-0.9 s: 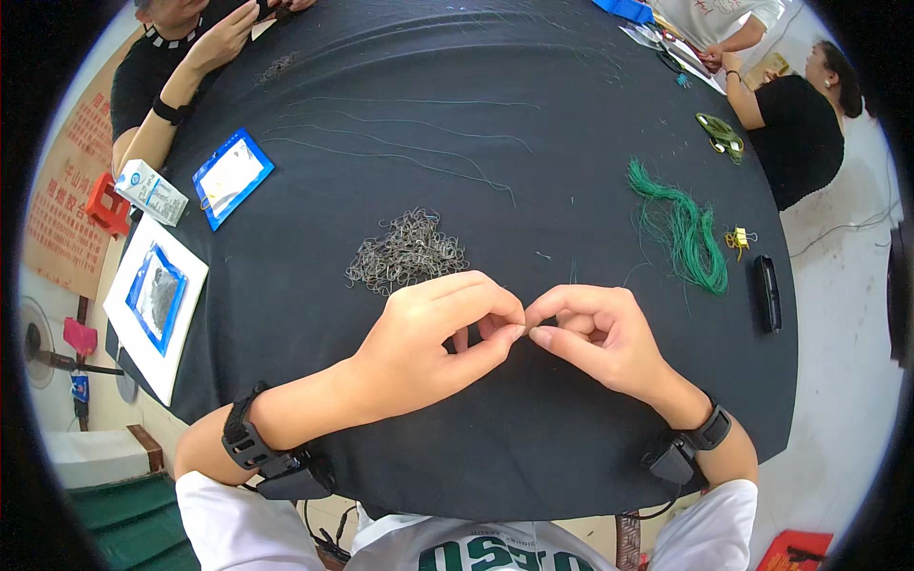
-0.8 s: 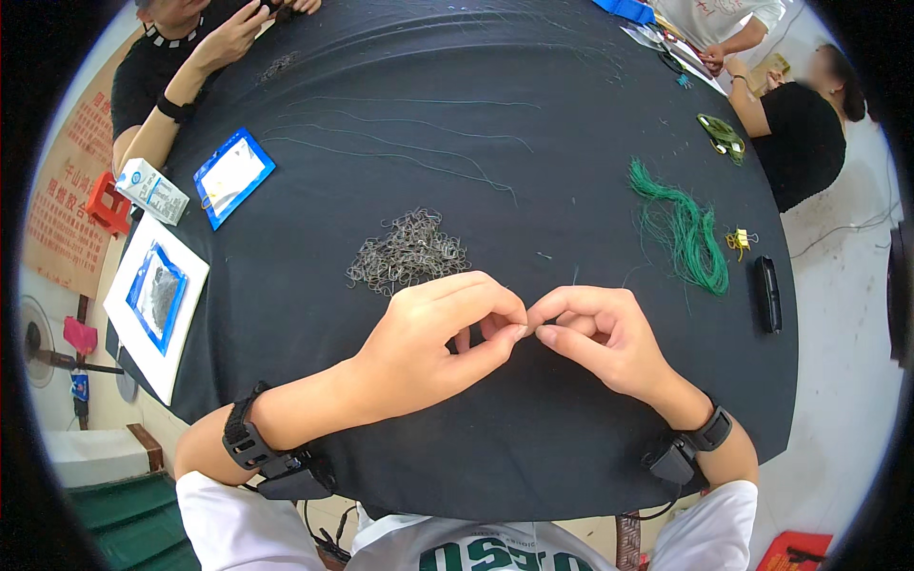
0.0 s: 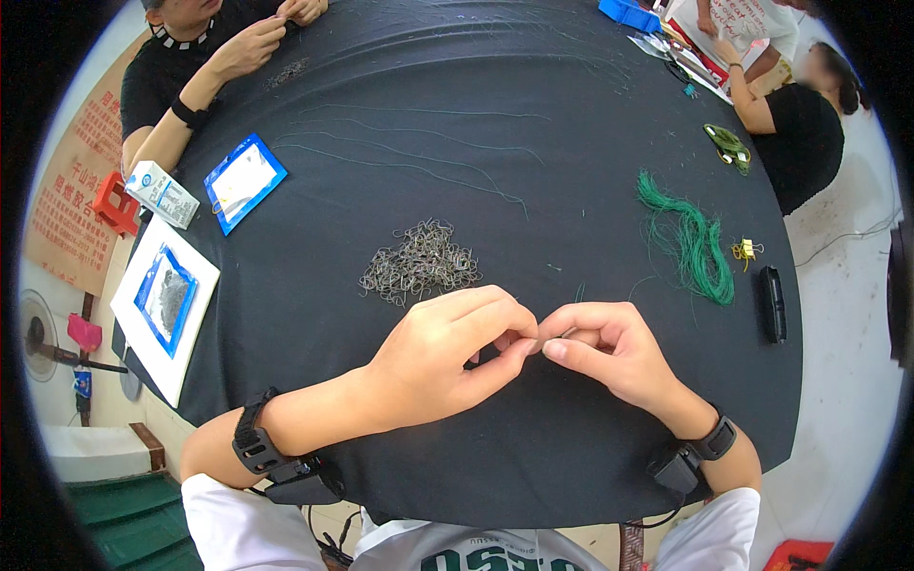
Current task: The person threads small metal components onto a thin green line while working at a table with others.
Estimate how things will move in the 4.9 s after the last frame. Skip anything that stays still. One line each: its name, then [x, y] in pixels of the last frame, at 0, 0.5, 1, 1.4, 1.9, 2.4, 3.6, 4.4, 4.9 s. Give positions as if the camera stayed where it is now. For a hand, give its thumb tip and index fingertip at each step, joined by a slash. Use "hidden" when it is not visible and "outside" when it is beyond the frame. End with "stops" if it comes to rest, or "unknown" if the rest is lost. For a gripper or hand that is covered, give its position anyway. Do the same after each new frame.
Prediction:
thin green line strand: [580, 293] [579, 296] [578, 297] [550, 340] [580, 282] [575, 284] stops
right hand: [549, 345]/[533, 345] [550, 342]/[532, 342] [550, 342]/[532, 357] [582, 312]/[572, 303] [551, 346]/[539, 349] [555, 342]/[542, 351] [552, 344]/[541, 339] [553, 345]/[538, 348] [549, 346]/[535, 348]

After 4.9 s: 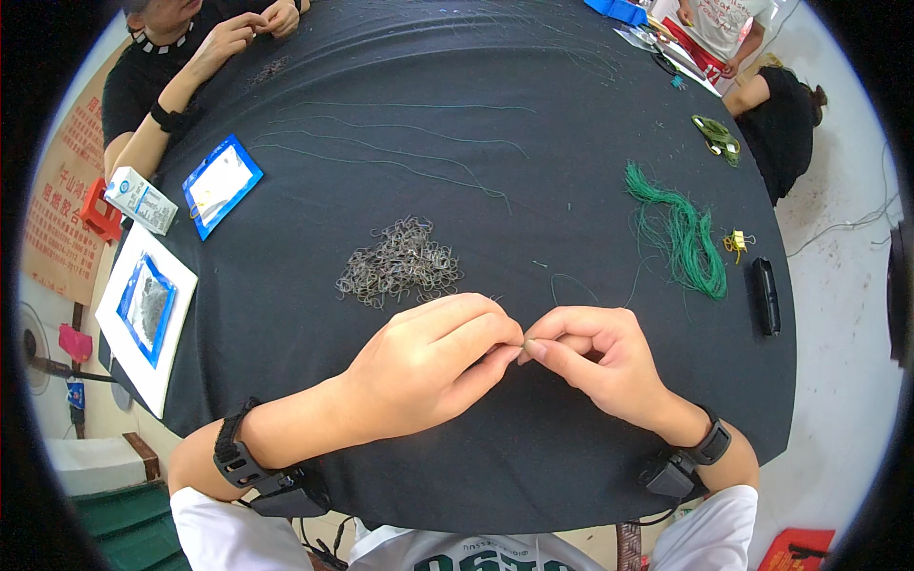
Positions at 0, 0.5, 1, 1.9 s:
thin green line strand: [557, 283] [561, 281] [421, 171] [487, 335]
small metal hook: [523, 343] [515, 326] hidden hidden
left hand: [506, 348]/[513, 338] [493, 321]/[499, 312] [353, 152]/[367, 150] [468, 242]/[478, 250]
right hand: [536, 348]/[521, 350] [534, 342]/[523, 342] [531, 360]/[526, 331] [561, 386]/[566, 371]

